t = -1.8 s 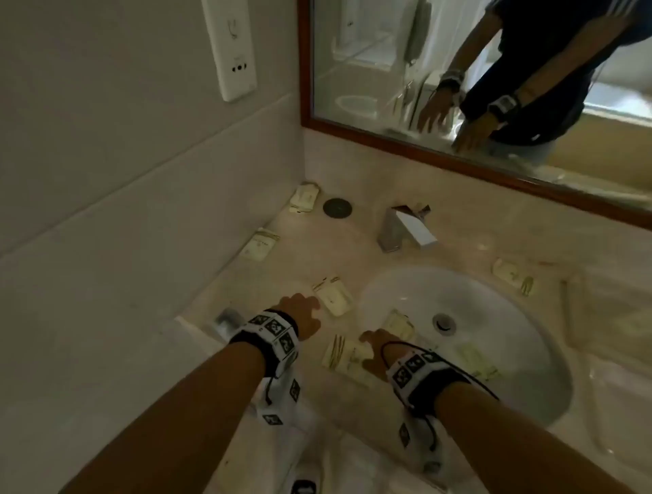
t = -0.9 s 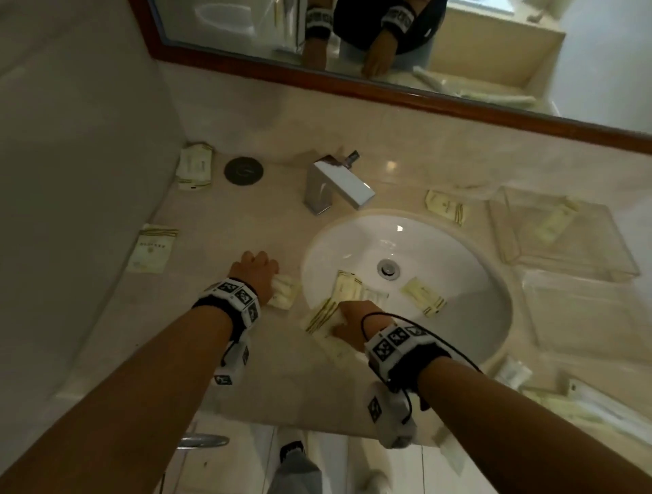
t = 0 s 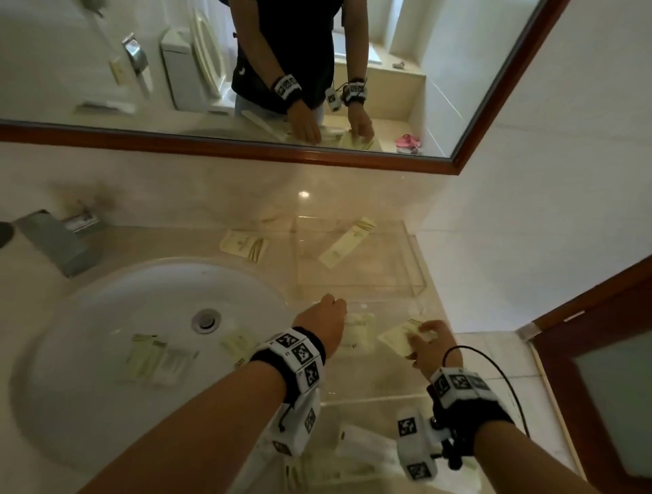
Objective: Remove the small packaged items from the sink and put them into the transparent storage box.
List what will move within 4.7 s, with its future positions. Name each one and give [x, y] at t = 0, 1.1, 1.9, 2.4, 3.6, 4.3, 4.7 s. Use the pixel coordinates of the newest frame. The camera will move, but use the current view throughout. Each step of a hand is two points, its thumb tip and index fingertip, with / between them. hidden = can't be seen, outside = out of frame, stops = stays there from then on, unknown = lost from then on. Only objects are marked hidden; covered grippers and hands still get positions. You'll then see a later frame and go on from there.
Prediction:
small cream sachet: [356, 330] [333, 327] [333, 327] [333, 327] [333, 327] [333, 327] hidden
small cream sachet: [402, 336] [381, 322] [381, 322] [381, 322] [381, 322] hidden hidden
small cream sachet: [143, 356] [143, 356] [143, 356] [143, 356] [152, 346] [247, 293] [361, 319]
small cream sachet: [239, 346] [239, 346] [239, 346] hidden [225, 348] [289, 289] [396, 322]
left hand: [334, 318]/[340, 315] [342, 330]/[337, 312] [299, 314]/[296, 298] [269, 313]/[267, 306] [149, 351]/[137, 328] [243, 290]/[243, 284] [334, 318]/[348, 311]
right hand: [409, 336]/[415, 332] [427, 337]/[434, 322] [422, 336]/[420, 328] [373, 313]/[376, 315] [221, 340]/[236, 313] [294, 289]/[298, 293] [401, 325]/[411, 328]

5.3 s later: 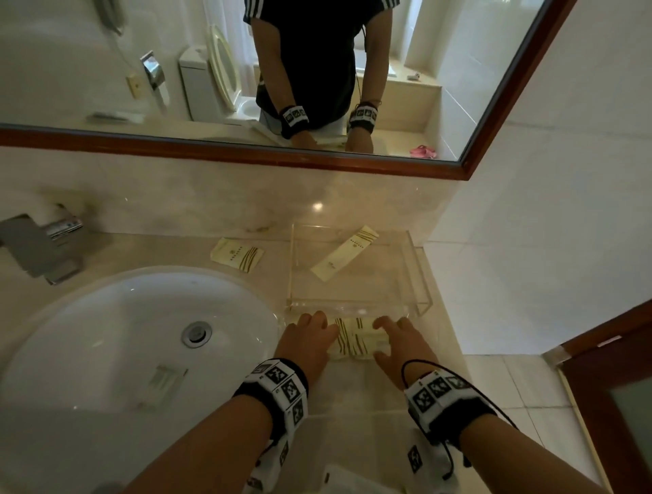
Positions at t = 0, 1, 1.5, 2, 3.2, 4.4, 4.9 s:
small cream sachet: [236, 255] [236, 255] [225, 253] [155, 262] [178, 302] [367, 335] [362, 336]
small cream sachet: outside outside outside outside [83, 354] [343, 335] [335, 338]
left hand: [319, 345]/[330, 332] [59, 339]/[67, 325] outside outside [46, 360]/[64, 317] [336, 332]/[338, 319] [333, 355]/[337, 320]
right hand: [375, 352]/[375, 327] [181, 308]/[189, 304] [221, 276]/[239, 246] [146, 267]/[164, 262] [181, 305]/[194, 300] [367, 341]/[367, 330] [365, 345]/[368, 328]

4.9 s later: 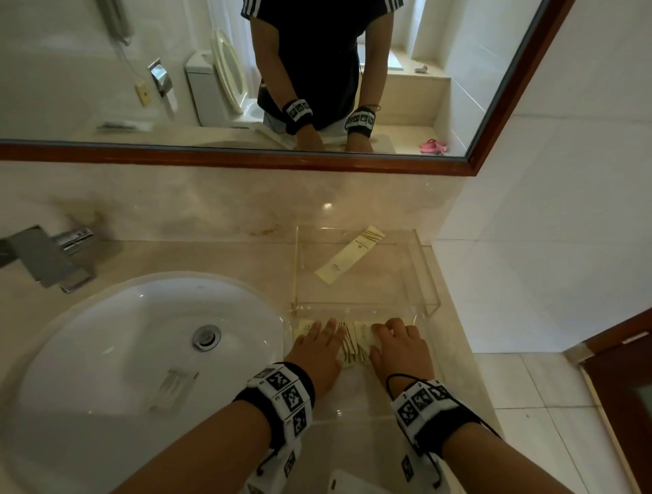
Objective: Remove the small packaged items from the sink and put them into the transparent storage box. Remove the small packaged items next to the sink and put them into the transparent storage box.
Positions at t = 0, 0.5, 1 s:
small cream sachet: [341, 341] [323, 338] [323, 338]
left hand: [339, 359]/[342, 323] [318, 369]/[322, 368] [288, 356]/[287, 356]
right hand: [371, 348]/[374, 330] [368, 351]/[372, 348] [322, 347]/[325, 347]

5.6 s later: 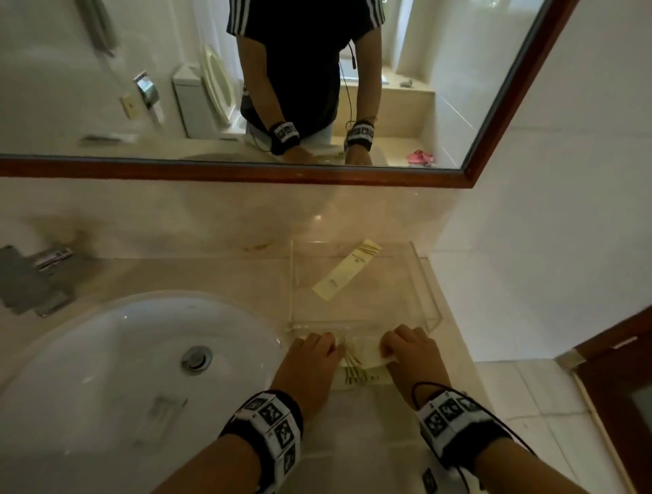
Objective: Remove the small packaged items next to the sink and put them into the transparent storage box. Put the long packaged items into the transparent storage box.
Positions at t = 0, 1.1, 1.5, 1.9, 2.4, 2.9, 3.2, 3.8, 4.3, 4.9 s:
small cream sachet: [346, 359] [328, 354] stops
long flat cream packet: [346, 269] [346, 269] [346, 269] [350, 264] [367, 312] [355, 411] [351, 406] stops
left hand: [321, 391]/[337, 359] [311, 347]/[316, 320] [323, 287]/[310, 283] [327, 286]/[319, 278] [329, 322]/[327, 322] [302, 392]/[304, 394] [298, 401]/[304, 388] [240, 484]/[247, 471] outside outside
right hand: [397, 384]/[386, 364] [375, 340]/[375, 324] [383, 278]/[382, 254] unknown

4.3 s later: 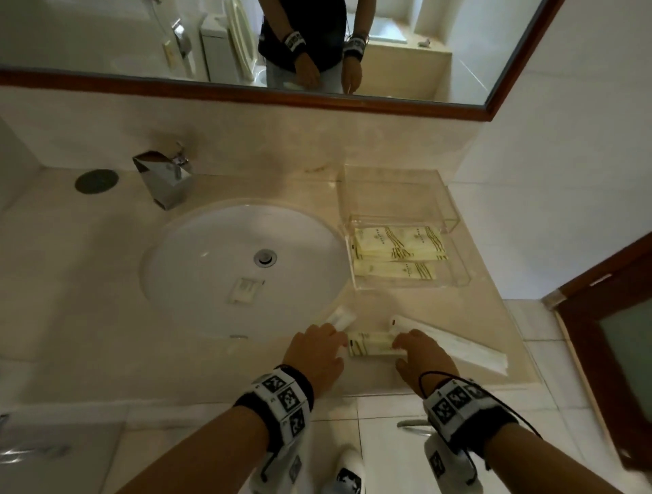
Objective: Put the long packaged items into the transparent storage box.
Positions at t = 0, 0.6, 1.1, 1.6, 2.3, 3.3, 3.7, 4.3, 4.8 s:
long cream packet: [373, 343] [401, 344] [413, 280] [399, 266] [405, 264] hidden hidden hidden hidden
long cream packet: hidden hidden [405, 346] [405, 346] [408, 346] [408, 262] stops
long white packet: [450, 344] [450, 344] [450, 344] [450, 344] [450, 344] [450, 344] [450, 344] [465, 322] [459, 332]
left hand: [339, 352]/[346, 338] [365, 346]/[369, 328] [378, 281]/[382, 265] [364, 262]/[371, 255] [382, 361]/[377, 334] [388, 266]/[384, 249] [383, 267]/[385, 251] [413, 314]/[423, 295] [412, 323]/[423, 317]
right hand: [396, 357]/[390, 344] [434, 350]/[428, 328] [437, 290]/[435, 268] [424, 270]/[422, 255] [437, 362]/[417, 330] [431, 272]/[428, 255] [431, 268]/[426, 254] [458, 319]/[457, 307] [471, 350]/[464, 337]

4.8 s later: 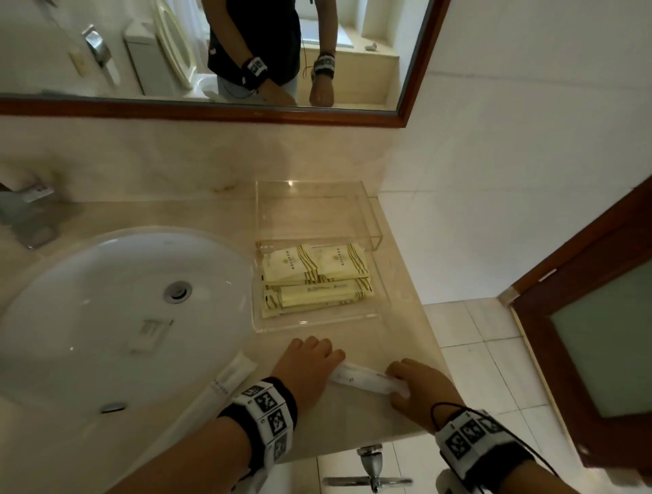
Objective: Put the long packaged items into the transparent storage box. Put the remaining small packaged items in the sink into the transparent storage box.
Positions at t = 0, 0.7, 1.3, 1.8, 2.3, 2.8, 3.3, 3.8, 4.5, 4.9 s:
long white packet: [367, 379] [321, 307] [290, 324] [290, 324] hidden hidden hidden hidden hidden hidden
long white packet: [199, 409] [199, 409] [199, 409] [164, 438] [244, 327] [322, 310] [290, 317] hidden hidden hidden
small translucent packet: [150, 335] [150, 335] [150, 335] [150, 335] [150, 335] [150, 335] [150, 335] [150, 335] [141, 328] [138, 313]
left hand: [321, 366]/[338, 355] [278, 313]/[296, 297] [221, 338]/[226, 326] [165, 466]/[148, 445] [206, 338]/[208, 324] [283, 314]/[293, 298] [198, 325]/[203, 314] [108, 329]/[107, 325] [129, 337]/[131, 329] [127, 320]/[129, 308]
right hand: [389, 392]/[383, 375] [343, 310]/[340, 296] [284, 321]/[277, 321] [222, 392]/[204, 381] [287, 317]/[283, 310] [359, 298]/[352, 302] [272, 292]/[267, 287] [161, 316]/[165, 308] [157, 330]/[163, 321] [154, 307]/[156, 310]

